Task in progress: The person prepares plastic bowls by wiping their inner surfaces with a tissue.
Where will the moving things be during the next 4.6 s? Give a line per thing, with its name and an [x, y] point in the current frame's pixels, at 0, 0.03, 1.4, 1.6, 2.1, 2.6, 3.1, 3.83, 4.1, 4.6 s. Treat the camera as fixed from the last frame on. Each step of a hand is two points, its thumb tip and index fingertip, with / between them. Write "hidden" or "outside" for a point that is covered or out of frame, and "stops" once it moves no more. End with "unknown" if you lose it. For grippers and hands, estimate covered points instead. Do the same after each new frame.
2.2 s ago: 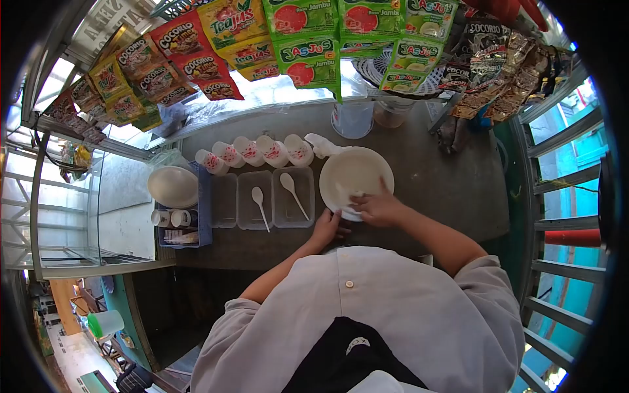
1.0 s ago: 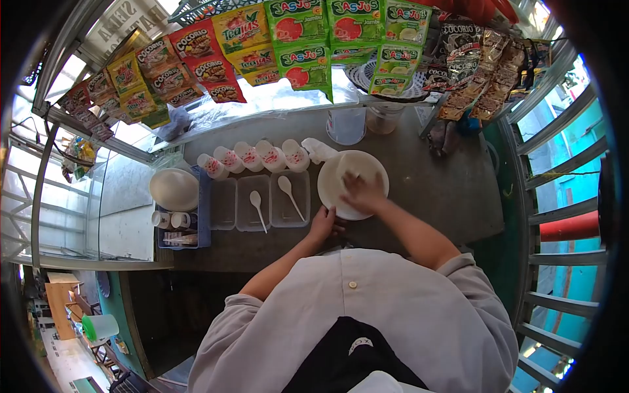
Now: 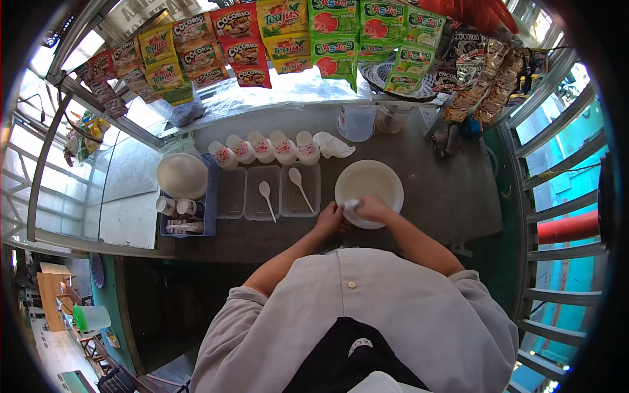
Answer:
stack of white plastic bowls: [369, 193] [369, 193] [353, 167] [367, 164] [380, 158] [424, 162] [451, 160] [409, 187] [419, 201] [405, 173]
crumpled white tissue: [352, 205] [355, 202] [360, 204] [404, 146] [428, 148] [427, 220] [495, 217] [483, 192] [445, 182] [453, 227]
left hand: [343, 203]/[342, 209] [343, 204]/[342, 209] [316, 180]/[320, 177] [330, 187]/[323, 182] [326, 172]/[328, 164] [370, 163]/[365, 164] [389, 159]/[386, 142] [364, 167]/[381, 162] [383, 178]/[400, 172] [378, 192]/[377, 184]
right hand: [356, 214]/[359, 211] [359, 207]/[360, 205] [369, 216]/[357, 205] [408, 163]/[401, 145] [413, 178]/[414, 150] [442, 223]/[434, 214] [487, 209]/[491, 197] [446, 217]/[459, 196] [424, 208]/[441, 176] [471, 222]/[460, 209]

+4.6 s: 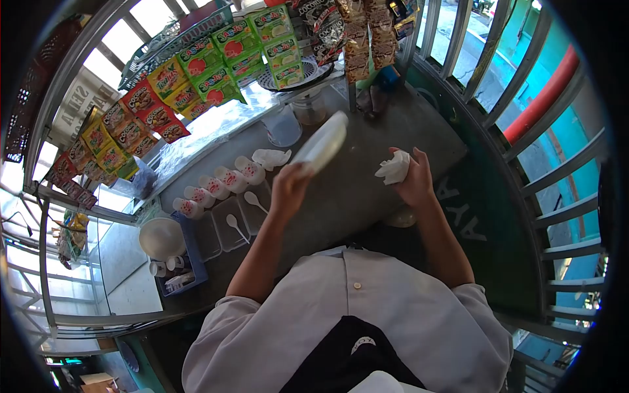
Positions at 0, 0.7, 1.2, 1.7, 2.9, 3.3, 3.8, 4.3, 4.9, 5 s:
stack of white plastic bowls: [320, 144] [302, 181] [288, 186] stops
white plastic bowl: hidden hidden hidden hidden hidden hidden hidden [286, 171] [257, 163] [257, 169]
crumpled white tissue: [393, 167] [321, 187] [318, 199] [310, 204] [297, 199] [303, 169] [305, 202] [373, 158] [319, 140] [299, 131]
left hand: [307, 173]/[305, 167] [318, 228]/[313, 220] [313, 222]/[309, 216] [314, 225]/[310, 218] [312, 221]/[308, 218] [314, 220]/[310, 219] [313, 219]/[310, 216] [296, 191]/[297, 187] [226, 186]/[226, 180] [230, 188]/[230, 183]
right hand: [408, 153]/[392, 148] [320, 209]/[311, 198] [325, 209]/[316, 206] [317, 210]/[312, 210] [306, 205]/[303, 205] [308, 179]/[301, 175] [314, 201]/[310, 199] [377, 151]/[374, 145] [323, 140]/[319, 137] [307, 131]/[303, 128]

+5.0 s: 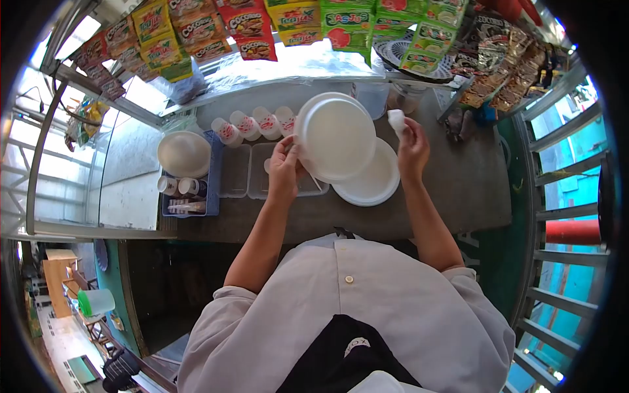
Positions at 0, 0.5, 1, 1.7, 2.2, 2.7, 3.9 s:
white plastic bowl: [335, 138] [358, 131] [393, 127] [385, 139] [380, 153] [350, 151] [246, 232]
crumpled white tissue: [397, 122] [385, 154] [419, 165] [400, 164] [409, 160] [356, 164] [311, 239]
left hand: [295, 144]/[296, 136] [320, 135]/[321, 125] [351, 115]/[358, 106] [341, 122]/[348, 120] [341, 132]/[350, 130] [345, 170]/[343, 161] [224, 253]/[226, 252]
right hand: [405, 128]/[402, 122] [386, 171]/[378, 165] [408, 191]/[404, 186] [403, 179]/[396, 167] [412, 172]/[409, 160] [365, 164]/[360, 157] [296, 225]/[296, 226]

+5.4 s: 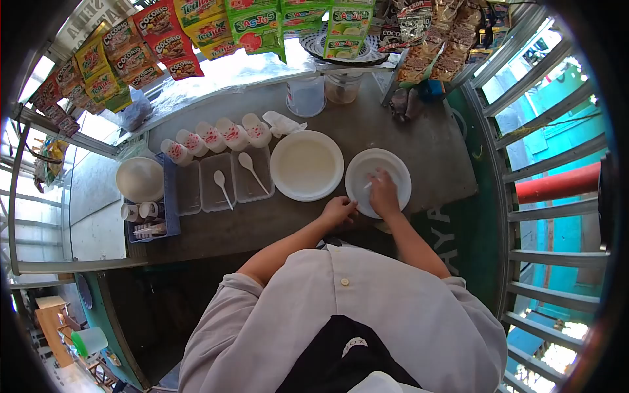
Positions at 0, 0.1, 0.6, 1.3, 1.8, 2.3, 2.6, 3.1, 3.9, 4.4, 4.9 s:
stack of white plastic bowls: [307, 166] [307, 166] [307, 166] [307, 166] [307, 166] [307, 166] [307, 166] [307, 166] [317, 170] [300, 137] [314, 122]
crumpled white tissue: [372, 181] [383, 179] [354, 187] [376, 179] [333, 158] [286, 150] [303, 186] [296, 173] [326, 157] [312, 157] hidden
left hand: [358, 202]/[354, 205] [357, 202]/[354, 206] [356, 202]/[354, 205] [354, 197]/[354, 200] [306, 201]/[303, 204] [291, 190]/[282, 188] [292, 190]/[287, 190] [295, 192]/[289, 192] [302, 191]/[296, 189] [284, 175]/[273, 169] [278, 168]/[268, 140]
right hand: [373, 187]/[371, 175] [388, 181]/[385, 172] [357, 187]/[355, 183] [382, 184]/[375, 183] [337, 156]/[333, 154] [288, 149]/[283, 147] [309, 186]/[304, 187] [299, 171]/[296, 171] [329, 161]/[328, 163] [318, 157]/[314, 157] [322, 123]/[323, 112]

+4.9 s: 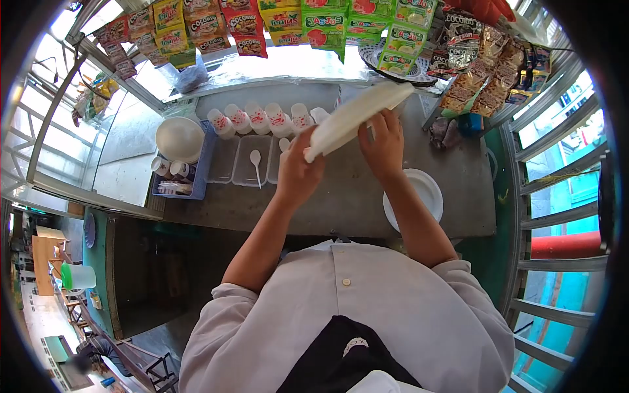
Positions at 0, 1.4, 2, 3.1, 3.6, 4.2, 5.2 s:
stack of white plastic bowls: [358, 120] [330, 91] [321, 92] [301, 103] [291, 101] [297, 119] [327, 136]
crumpled white tissue: hidden [333, 150] [332, 119] [313, 58] [324, 136] [330, 138] [351, 97]
left hand: [317, 153]/[315, 124] [315, 145]/[317, 121] [294, 141]/[295, 118] [272, 142]/[286, 128] [263, 139]/[283, 126] [259, 155]/[281, 141] [280, 153]/[284, 139]
right hand: [365, 124]/[368, 114] [336, 144]/[331, 135] [345, 136]/[333, 128] [337, 90]/[329, 78] [336, 143]/[328, 143] [342, 148]/[332, 145] [355, 106]/[349, 92]

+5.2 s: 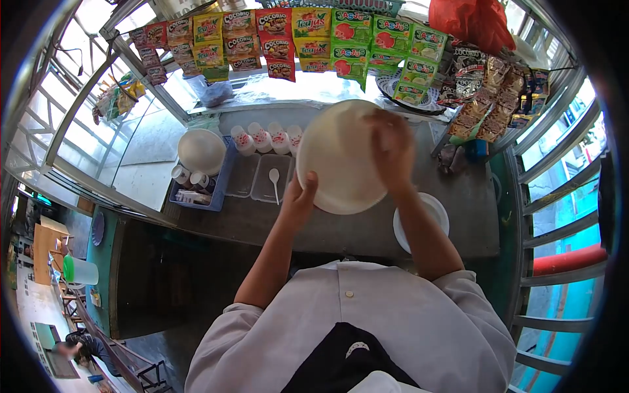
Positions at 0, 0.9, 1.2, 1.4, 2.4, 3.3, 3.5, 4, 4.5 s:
stack of white plastic bowls: [347, 157] [326, 149] [323, 154] [326, 158] [335, 168] [358, 185] [351, 184] [294, 170] [293, 169]
white plastic bowl: hidden hidden hidden hidden hidden [350, 158] [374, 149] [398, 188] [407, 193]
crumpled white tissue: [371, 123] [338, 187] [345, 199] [348, 205] [346, 214] [376, 189] [413, 172] [436, 201] [441, 209]
left hand: [307, 169]/[309, 158] [286, 162]/[296, 152] [301, 158]/[294, 143] [305, 159]/[294, 143] [307, 162]/[283, 146] [335, 175]/[311, 160] [330, 190]/[309, 165] [270, 192]/[266, 171] [270, 187]/[272, 175]
right hand: [375, 131]/[370, 119] [330, 198]/[332, 180] [328, 201]/[325, 189] [333, 201]/[332, 197] [334, 203]/[329, 199] [355, 168]/[348, 161] [391, 143]/[384, 135] [434, 179]/[431, 174] [440, 190]/[437, 185]

